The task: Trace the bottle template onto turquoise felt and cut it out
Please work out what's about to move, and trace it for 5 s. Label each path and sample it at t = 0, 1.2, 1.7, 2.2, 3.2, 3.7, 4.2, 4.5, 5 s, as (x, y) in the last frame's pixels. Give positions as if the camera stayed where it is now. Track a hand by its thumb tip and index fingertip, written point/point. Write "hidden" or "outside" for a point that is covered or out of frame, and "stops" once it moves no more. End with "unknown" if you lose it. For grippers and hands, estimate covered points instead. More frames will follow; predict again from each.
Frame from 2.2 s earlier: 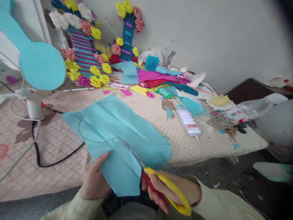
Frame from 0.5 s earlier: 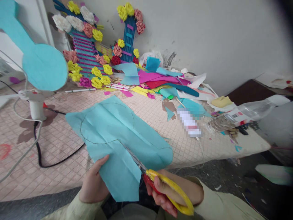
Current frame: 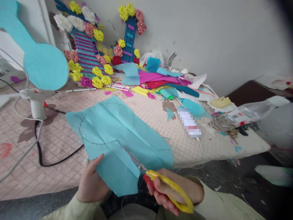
turquoise felt sheet with traced outline: (120, 137) (121, 139) (121, 139) (120, 139) (120, 140) (119, 141) (122, 143) (123, 143) (124, 141)
left hand: (108, 155)/(113, 148) (113, 159)/(116, 150) (112, 157)/(118, 148) (108, 155)/(114, 148) (107, 153)/(113, 146) (108, 156)/(112, 149) (112, 158)/(116, 151) (113, 158)/(118, 149) (117, 161)/(118, 149)
right hand: (153, 179)/(152, 194) (151, 172)/(147, 190) (150, 171)/(147, 188) (150, 173)/(148, 189) (147, 178)/(148, 191) (149, 178)/(146, 192) (152, 176)/(144, 194) (153, 176)/(143, 193) (152, 174)/(143, 187)

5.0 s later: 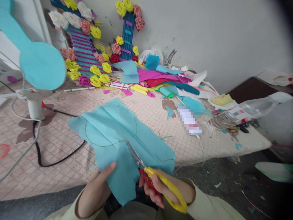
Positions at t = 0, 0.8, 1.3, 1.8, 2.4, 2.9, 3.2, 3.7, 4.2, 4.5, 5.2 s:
turquoise felt sheet with traced outline: (124, 140) (124, 143) (124, 143) (124, 143) (126, 145) (128, 145) (130, 147) (129, 146) stops
scissors with yellow and red handles: (148, 174) (144, 179) (144, 179) (145, 179) (145, 183) (146, 187) (146, 185) (146, 182) (146, 179) stops
left hand: (116, 161)/(117, 148) (107, 158)/(115, 150) (117, 152)/(121, 146) (112, 149)/(117, 142) (113, 149)/(117, 144) (115, 148)/(118, 143) (117, 150)/(120, 144) (119, 155)/(120, 140) (116, 152)/(116, 135) (115, 151)/(117, 136) (116, 154)/(115, 137)
right hand: (152, 174)/(143, 187) (147, 181)/(141, 194) (147, 182)/(142, 196) (150, 180)/(144, 202) (149, 188)/(144, 207) (152, 195)/(134, 204) unknown

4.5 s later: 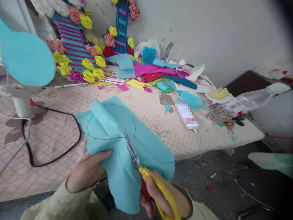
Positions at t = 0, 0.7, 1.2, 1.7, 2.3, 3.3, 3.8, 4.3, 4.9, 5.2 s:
scissors with yellow and red handles: (143, 175) (142, 175) (142, 176) (142, 177) (141, 178) (140, 181) (141, 180) (141, 181) (147, 178) (149, 176)
left hand: (111, 147)/(113, 133) (111, 150)/(111, 134) (110, 150)/(111, 134) (109, 149)/(112, 132) (99, 139)/(106, 130) (99, 135)/(105, 126) (94, 132)/(101, 121) (101, 131)/(104, 120) (104, 132)/(111, 124) (115, 142)/(114, 134)
right hand: (147, 177)/(146, 206) (144, 180)/(144, 205) (145, 178)/(142, 204) (147, 176)/(141, 206) (144, 180)/(143, 208) (148, 187)/(145, 211) (148, 189)/(145, 205) (149, 193)/(136, 197) (158, 175)/(135, 194) (158, 177)/(141, 191)

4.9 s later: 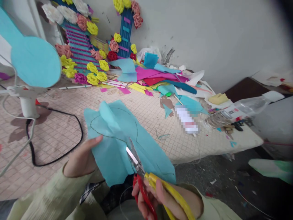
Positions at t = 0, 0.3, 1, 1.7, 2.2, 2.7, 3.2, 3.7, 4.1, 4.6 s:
turquoise felt sheet with traced outline: (124, 144) (124, 146) (122, 150) (120, 149) (124, 137) (154, 129) (142, 132) (141, 131) stops
scissors with yellow and red handles: (146, 180) (149, 178) (153, 172) (150, 163) (156, 157) (184, 157) (166, 146) (166, 144) (167, 144) (165, 141)
left hand: (107, 133)/(113, 127) (117, 144)/(116, 136) (119, 152)/(112, 135) (115, 154)/(111, 136) (111, 123)/(123, 119) (151, 102)/(163, 108) (142, 126)/(148, 116) (139, 129)/(147, 118) (140, 126)/(146, 115) (139, 126)/(144, 115)
right hand: (158, 178)/(134, 196) (158, 178)/(141, 193) (158, 168)/(151, 195) (158, 159)/(157, 186) (166, 155)/(156, 177) (198, 154)/(175, 171) (171, 140)/(159, 160) (172, 138)/(159, 157) (173, 138)/(159, 157) (171, 136)/(160, 156)

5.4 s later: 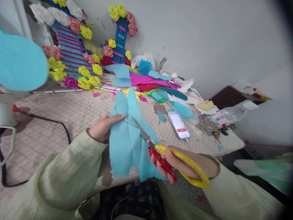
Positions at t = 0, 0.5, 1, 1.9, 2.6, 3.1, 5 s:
turquoise felt sheet with traced outline: (134, 137) (134, 139) (133, 139) (131, 139) (131, 140) (130, 142) hidden
left hand: (128, 116)/(130, 114) (127, 117)/(128, 121) (127, 117)/(127, 122) (123, 116)/(126, 118) stops
right hand: (164, 150)/(154, 166) (162, 156)/(155, 170) (163, 161)/(154, 173) (164, 159)/(154, 173) (165, 160)/(155, 171) (163, 160)/(153, 171) (166, 158)/(155, 171)

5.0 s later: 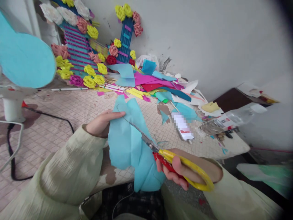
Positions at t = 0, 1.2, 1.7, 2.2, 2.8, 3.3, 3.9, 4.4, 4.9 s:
scissors with yellow and red handles: (162, 156) (160, 155) (157, 151) (156, 150) (155, 149) (155, 148) (154, 149) (154, 152) hidden
right hand: (173, 159)/(160, 172) (175, 159)/(155, 171) (168, 152)/(152, 165) (164, 151)/(152, 164) (163, 151)/(151, 164) (163, 151)/(149, 163) (161, 154)/(150, 163) (165, 159)/(152, 166) unknown

